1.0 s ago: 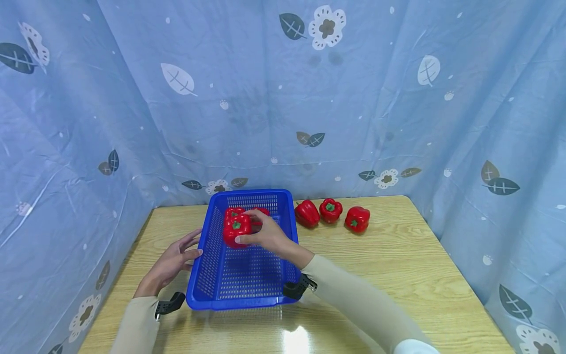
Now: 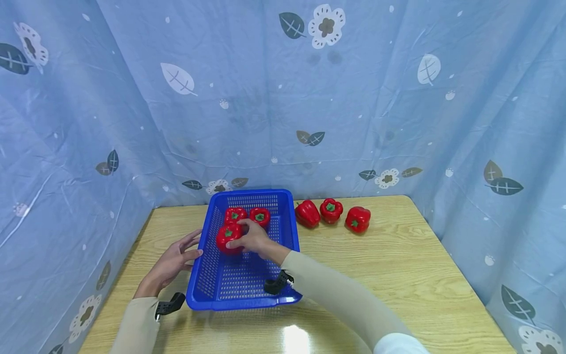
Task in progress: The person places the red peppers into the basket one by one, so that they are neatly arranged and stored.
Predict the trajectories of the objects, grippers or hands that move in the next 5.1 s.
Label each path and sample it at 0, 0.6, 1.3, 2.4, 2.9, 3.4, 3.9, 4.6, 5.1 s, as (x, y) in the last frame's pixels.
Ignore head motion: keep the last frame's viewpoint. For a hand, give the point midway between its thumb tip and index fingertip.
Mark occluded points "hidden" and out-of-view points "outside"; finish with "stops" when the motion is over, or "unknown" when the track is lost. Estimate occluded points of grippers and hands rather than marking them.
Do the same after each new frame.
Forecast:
right hand: (232, 235) (233, 240) (233, 239) (252, 225) (271, 224) (297, 222) (323, 220) (350, 220) (364, 217)

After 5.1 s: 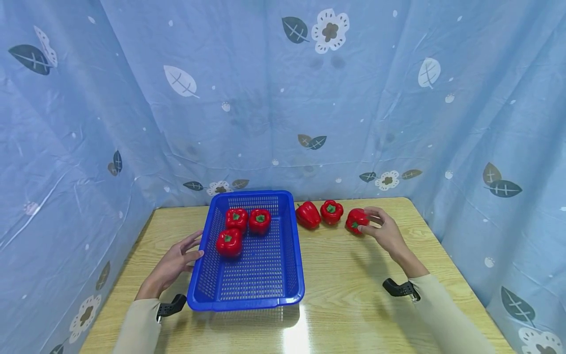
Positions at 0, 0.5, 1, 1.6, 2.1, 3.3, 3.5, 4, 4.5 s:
red bell pepper: (357, 222) (357, 222) (357, 222) (358, 222) (358, 224) (357, 228) (356, 228) (351, 225) (343, 222)
right hand: (365, 219) (370, 218) (368, 219) (365, 221) (363, 221) (358, 224) (358, 224) (353, 221) (346, 218)

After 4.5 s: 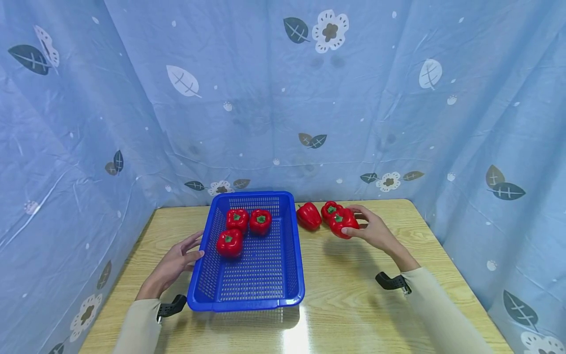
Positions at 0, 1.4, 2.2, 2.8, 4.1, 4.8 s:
red bell pepper: (343, 223) (301, 216) (271, 221) (260, 229) (255, 241) (256, 240)
right hand: (347, 219) (304, 213) (274, 218) (262, 226) (257, 239) (260, 235)

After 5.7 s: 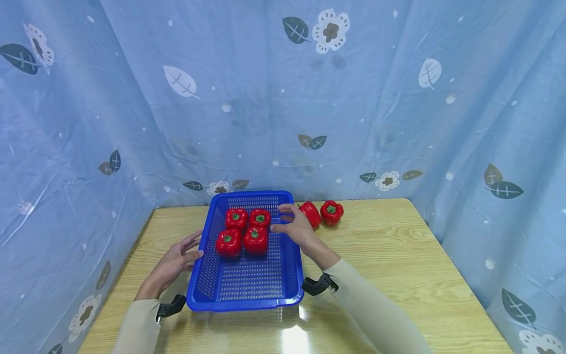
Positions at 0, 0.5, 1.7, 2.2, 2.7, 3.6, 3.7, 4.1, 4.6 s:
right hand: (275, 219) (301, 214) (340, 206) (343, 207) (337, 208) (334, 211) (334, 211) (336, 210) (338, 206)

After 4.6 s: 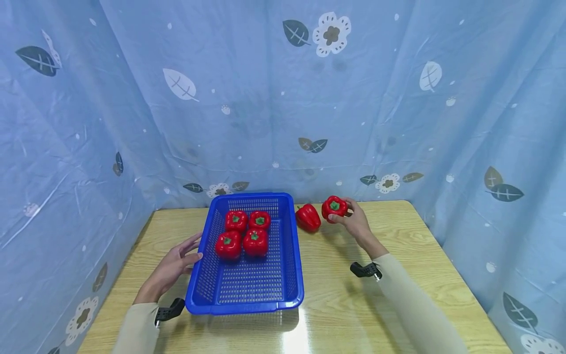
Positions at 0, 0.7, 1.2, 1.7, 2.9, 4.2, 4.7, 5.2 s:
red bell pepper: (334, 208) (329, 209) (317, 215) (305, 222) (262, 247) (233, 264) (226, 269) (225, 271)
right hand: (338, 208) (331, 209) (319, 215) (306, 223) (265, 247) (231, 267) (224, 272) (224, 275)

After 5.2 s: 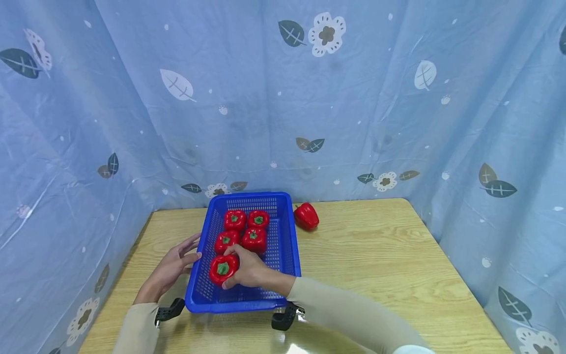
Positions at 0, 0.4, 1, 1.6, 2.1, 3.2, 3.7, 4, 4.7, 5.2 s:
right hand: (223, 274) (223, 276) (224, 281) (225, 281) (229, 270) (269, 238) (290, 222) (304, 212) (312, 207) (309, 205)

